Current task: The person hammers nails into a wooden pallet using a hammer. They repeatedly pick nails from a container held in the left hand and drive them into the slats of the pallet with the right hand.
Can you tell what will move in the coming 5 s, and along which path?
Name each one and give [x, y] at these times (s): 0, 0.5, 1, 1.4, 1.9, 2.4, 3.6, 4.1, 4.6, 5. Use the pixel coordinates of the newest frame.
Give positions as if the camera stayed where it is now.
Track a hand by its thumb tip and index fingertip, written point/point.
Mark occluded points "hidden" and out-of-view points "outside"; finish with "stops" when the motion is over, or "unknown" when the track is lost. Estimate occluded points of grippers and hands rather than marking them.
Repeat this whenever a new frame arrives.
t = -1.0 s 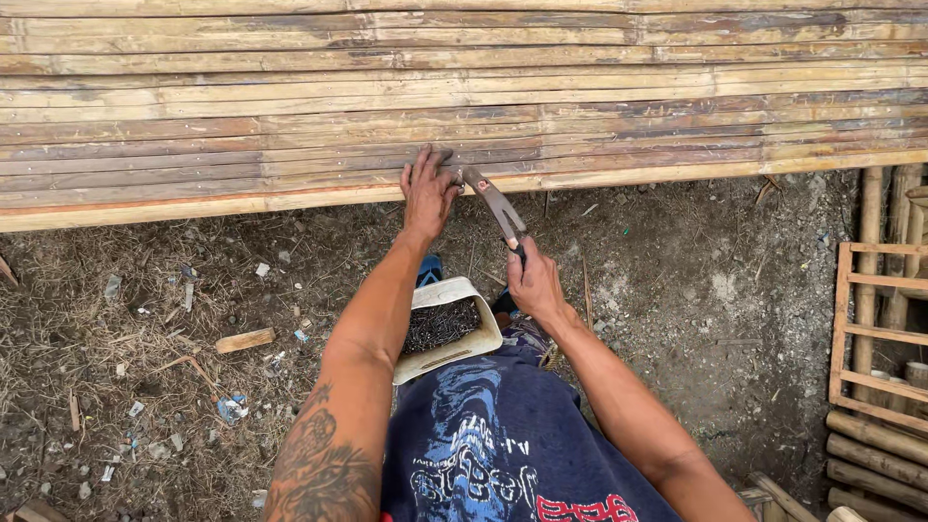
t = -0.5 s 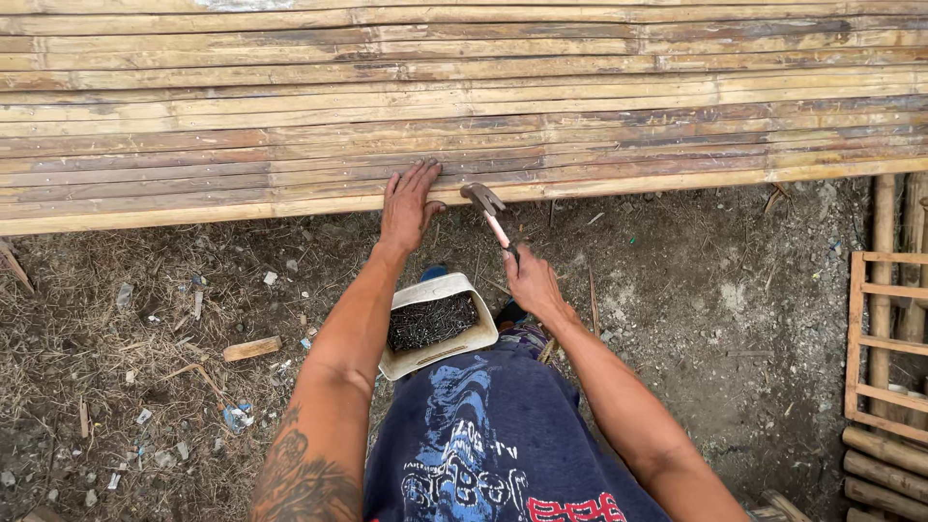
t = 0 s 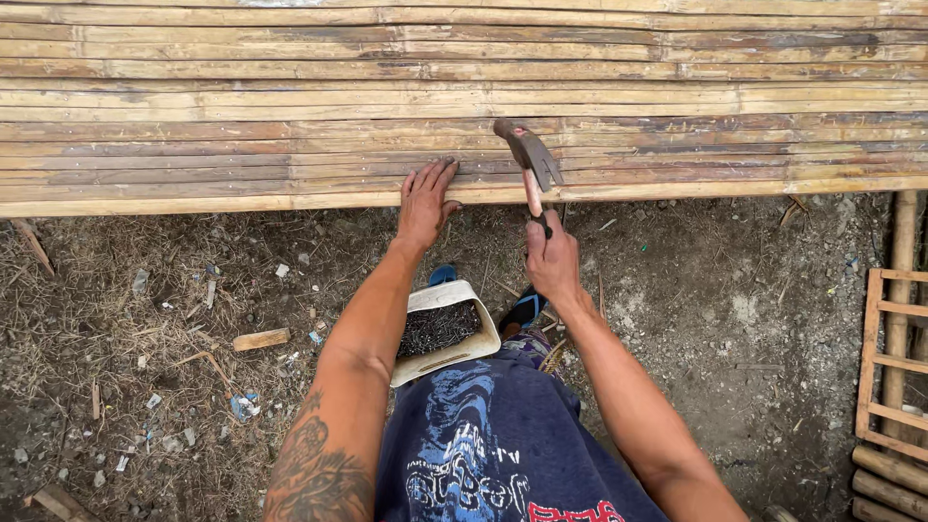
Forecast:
claw hammer: [532, 183] [499, 205] [515, 222] [493, 232] [424, 204] [388, 200] [436, 197] [433, 204] [353, 197] [312, 185]
left hand: [459, 208]/[456, 164] [433, 210]/[439, 180] [461, 342]/[464, 333] [472, 365]/[471, 357] [344, 200]/[342, 186] [371, 176]/[368, 169] [363, 308]/[370, 307] [394, 340]/[402, 336] [307, 326]/[315, 316] [258, 162]/[255, 154]
right hand: [531, 230]/[535, 230] [514, 244]/[525, 246] [526, 249]/[534, 252] [509, 261]/[519, 263] [433, 237]/[444, 241] [403, 225]/[415, 224] [443, 223]/[455, 232] [441, 237]/[452, 241] [366, 228]/[383, 234] [319, 219]/[334, 225]

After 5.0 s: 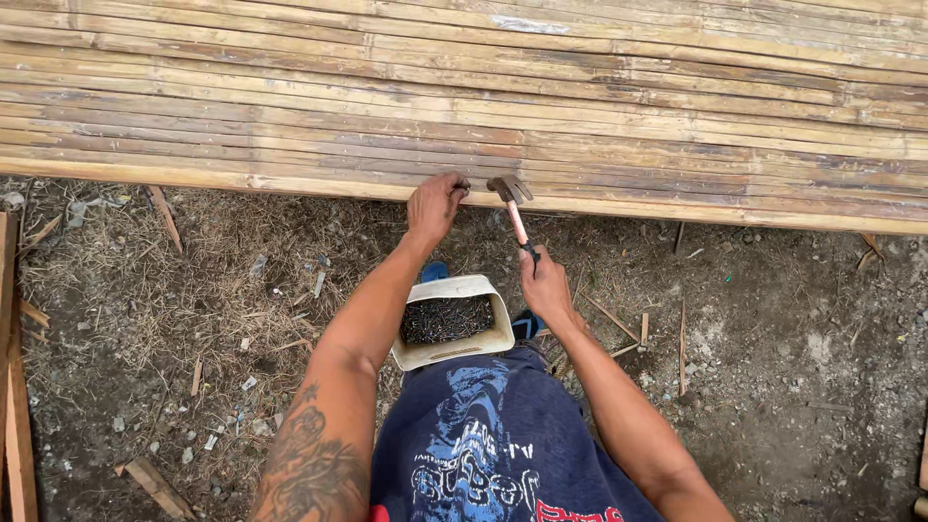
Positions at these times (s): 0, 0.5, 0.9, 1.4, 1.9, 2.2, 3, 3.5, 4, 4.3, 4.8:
claw hammer: [516, 219] [518, 205] [538, 187] [536, 209] [533, 218] [518, 221] [441, 206] [468, 167] [492, 212] [461, 207] [450, 202]
left hand: [466, 193]/[464, 185] [469, 196]/[470, 183] [463, 209]/[470, 195] [475, 338]/[478, 330] [471, 385]/[477, 380] [468, 351]/[479, 336] [413, 186]/[410, 177] [400, 184]/[404, 154] [424, 321]/[425, 317] [420, 332]/[423, 325] [423, 342]/[419, 333]
right hand: [523, 252]/[529, 257] [527, 244]/[530, 246] [545, 236]/[546, 234] [549, 242]/[556, 249] [545, 243]/[551, 248] [525, 252]/[529, 256] [455, 235]/[466, 240] [474, 215]/[477, 220] [479, 227]/[482, 225] [473, 231]/[485, 236] [462, 229]/[474, 235]

